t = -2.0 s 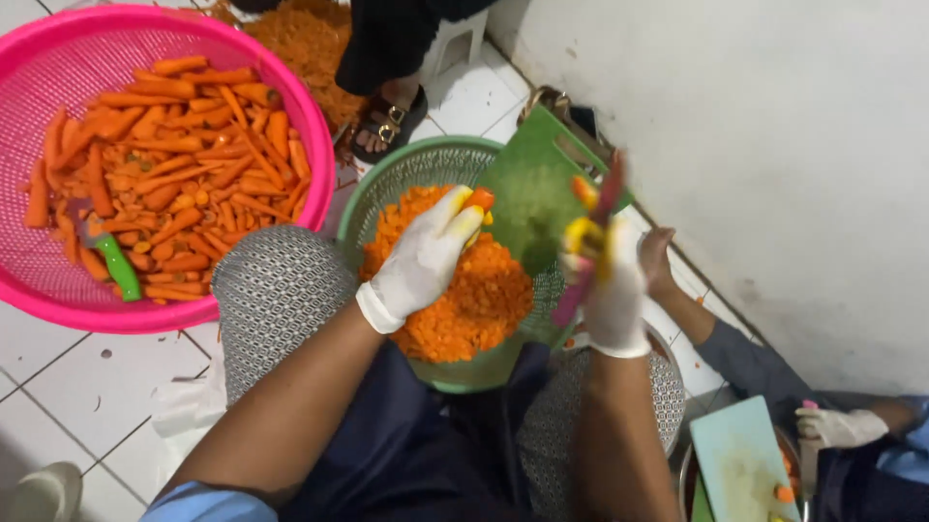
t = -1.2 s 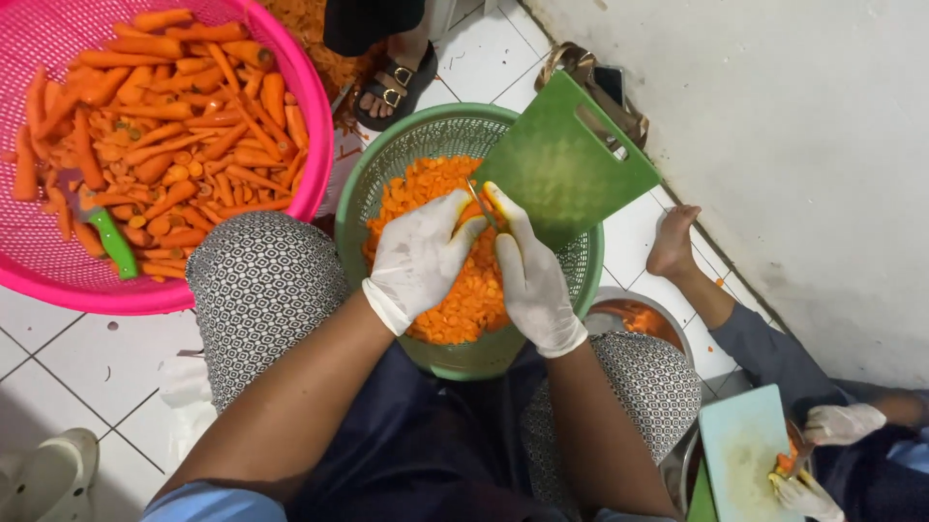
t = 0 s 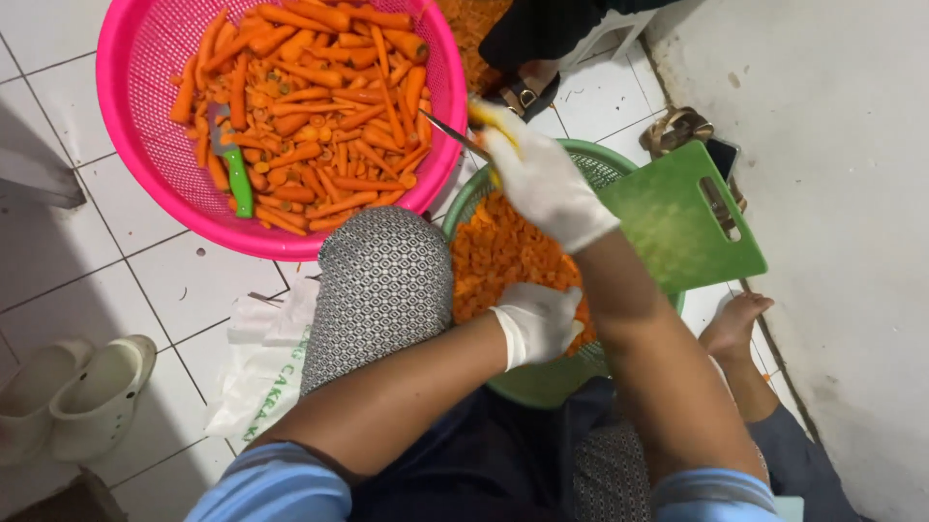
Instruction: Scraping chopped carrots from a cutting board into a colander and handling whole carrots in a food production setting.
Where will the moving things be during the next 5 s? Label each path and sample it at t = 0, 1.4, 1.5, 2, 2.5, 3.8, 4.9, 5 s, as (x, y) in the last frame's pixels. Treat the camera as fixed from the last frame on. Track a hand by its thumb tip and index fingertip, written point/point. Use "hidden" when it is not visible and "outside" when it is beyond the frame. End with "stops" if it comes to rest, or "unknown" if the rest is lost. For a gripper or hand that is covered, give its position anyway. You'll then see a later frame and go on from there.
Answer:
purple-handled paring knife: (472, 146) (644, 258) (642, 258) (640, 258) (646, 259) (633, 253) (628, 257) (623, 254)
peeled carrot: hidden (622, 254) (618, 253) (622, 262) (621, 264) (614, 260) (617, 273) (615, 263)
left hand: (566, 333)/(567, 314) (643, 272)/(624, 251) (633, 270)/(617, 249) (634, 276)/(620, 269) (627, 282)/(611, 276) (623, 272)/(607, 271) (626, 294)/(617, 282) (616, 274)/(613, 266)
right hand: (487, 132)/(468, 111) (655, 289)/(653, 245) (653, 288)/(653, 242) (653, 287)/(651, 241) (657, 291)/(647, 250) (643, 285)/(642, 239) (638, 268)/(619, 265) (631, 273)/(622, 254)

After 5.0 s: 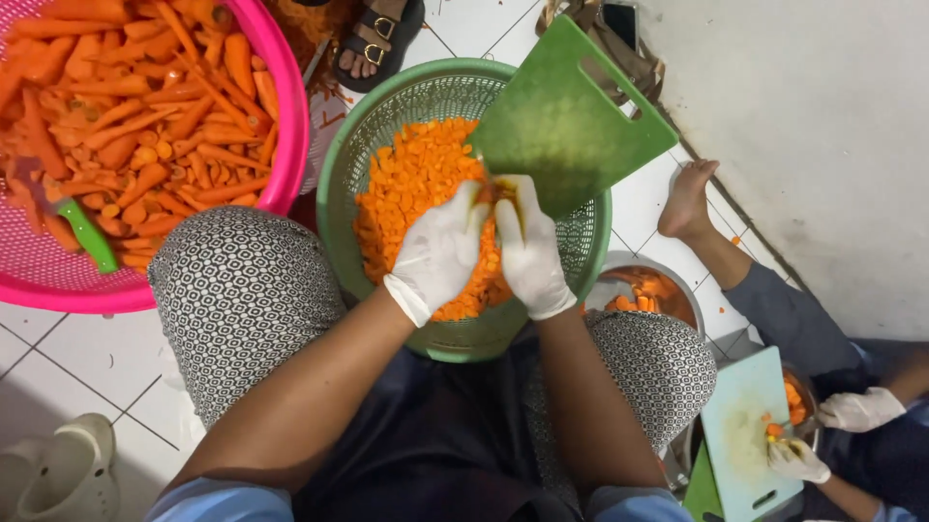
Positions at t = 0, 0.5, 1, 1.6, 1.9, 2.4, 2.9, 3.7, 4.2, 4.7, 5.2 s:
purple-handled paring knife: (489, 181) (498, 176) (479, 182) (474, 184) (479, 186) (499, 174) (472, 181) (493, 175) (477, 178) (468, 180) (467, 185)
peeled carrot: (485, 194) (493, 207) (475, 200) (470, 202) (471, 198) (489, 219) (474, 206) (487, 205) (478, 206) (465, 197) (464, 200)
left hand: (487, 207)/(486, 198) (499, 220)/(497, 209) (479, 206)/(479, 195) (473, 209)/(474, 196) (473, 206)/(470, 192) (492, 233)/(487, 214) (476, 214)/(481, 190) (483, 219)/(482, 204) (485, 215)/(488, 207) (469, 201)/(472, 193) (469, 197)/(475, 193)
right hand: (503, 200)/(490, 181) (510, 189)/(495, 183) (495, 204)/(487, 170) (490, 208)/(482, 169) (495, 206)/(489, 167) (508, 191)/(505, 185) (485, 204)/(485, 177) (504, 192)/(498, 186) (490, 203)/(490, 190) (484, 205)/(482, 163) (483, 208)/(480, 161)

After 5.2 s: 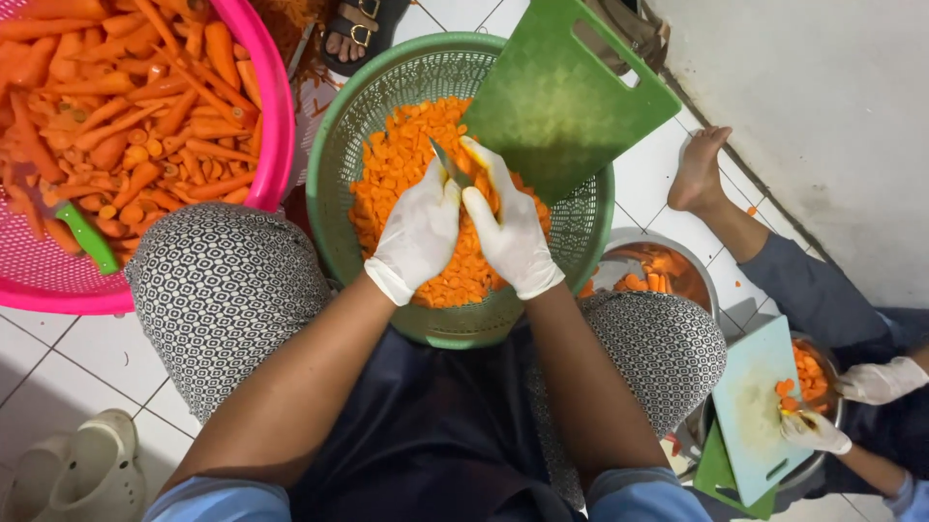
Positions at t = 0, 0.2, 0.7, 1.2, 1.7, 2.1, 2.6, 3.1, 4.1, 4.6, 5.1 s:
purple-handled paring knife: (451, 168) (455, 161) (454, 168) (473, 157) (451, 165) (478, 155) (455, 164) (456, 168) (449, 171) (459, 165) (466, 157)
peeled carrot: (450, 184) (458, 184) (451, 183) (469, 192) (448, 180) (476, 191) (455, 185) (449, 182) (447, 183) (458, 184) (470, 195)
left hand: (454, 180)/(463, 176) (461, 193)/(466, 178) (457, 184)/(466, 175) (481, 201)/(481, 190) (456, 178)/(465, 170) (478, 202)/(479, 192) (458, 188)/(467, 171) (458, 187)/(466, 176) (452, 193)/(466, 170) (461, 193)/(465, 179) (473, 201)/(479, 185)
right hand: (470, 192)/(464, 141) (471, 188)/(471, 158) (471, 191)/(466, 132) (485, 181)/(483, 173) (470, 192)/(467, 140) (490, 179)/(490, 170) (473, 191)/(470, 154) (472, 190)/(471, 138) (463, 193)/(460, 144) (473, 187)/(471, 156) (479, 183)/(480, 170)

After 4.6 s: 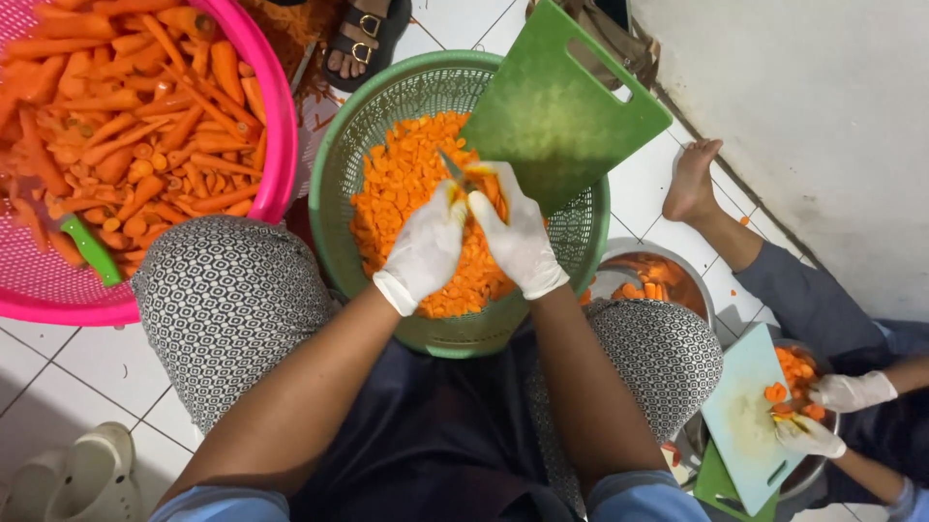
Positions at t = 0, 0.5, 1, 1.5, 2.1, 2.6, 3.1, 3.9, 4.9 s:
purple-handled paring knife: (459, 177) (465, 170) (454, 176) (483, 171) (455, 174) (451, 177) stops
peeled carrot: (457, 196) (469, 206) (458, 202) (474, 205) (455, 201) (437, 189) stops
right hand: (472, 198)/(470, 168) (477, 194)/(479, 182) (469, 201)/(471, 174) (491, 183)/(489, 188) (470, 200)/(472, 170) (469, 200)/(465, 156) (469, 196)/(468, 146) (472, 198)/(468, 155) (466, 199)/(461, 160)

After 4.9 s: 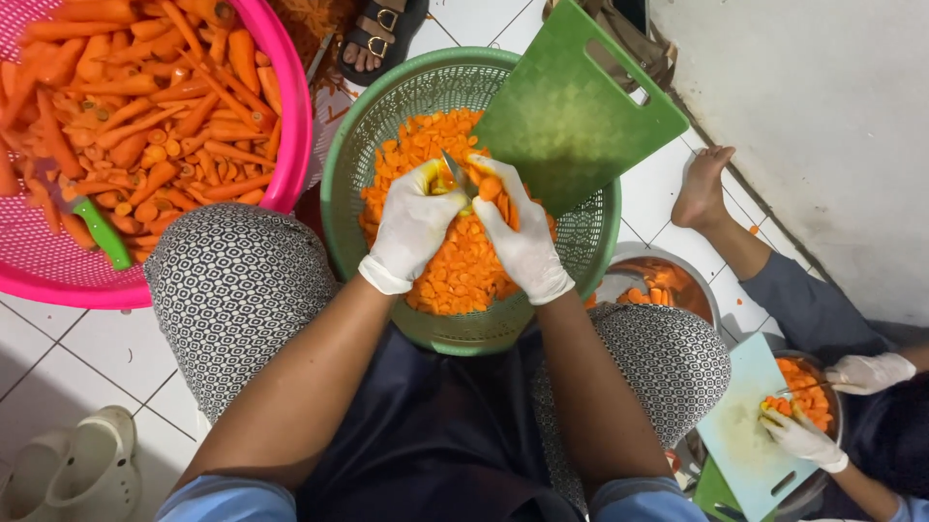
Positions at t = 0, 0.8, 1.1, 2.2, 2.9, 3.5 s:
purple-handled paring knife: (460, 177) (459, 181) (457, 177) (454, 183) (457, 176) (474, 207)
peeled carrot: (443, 184) (441, 186) (447, 191) (436, 186) (449, 193) (115, 134)
left hand: (465, 204)/(470, 191) (461, 206)/(468, 193) (463, 211)/(469, 201) (461, 200)/(464, 187) (468, 212)/(470, 200) (144, 142)/(148, 127)
right hand: (479, 197)/(475, 158) (480, 208)/(475, 170) (473, 205)/(477, 175) (469, 208)/(467, 164) (475, 207)/(475, 182) (481, 206)/(496, 200)

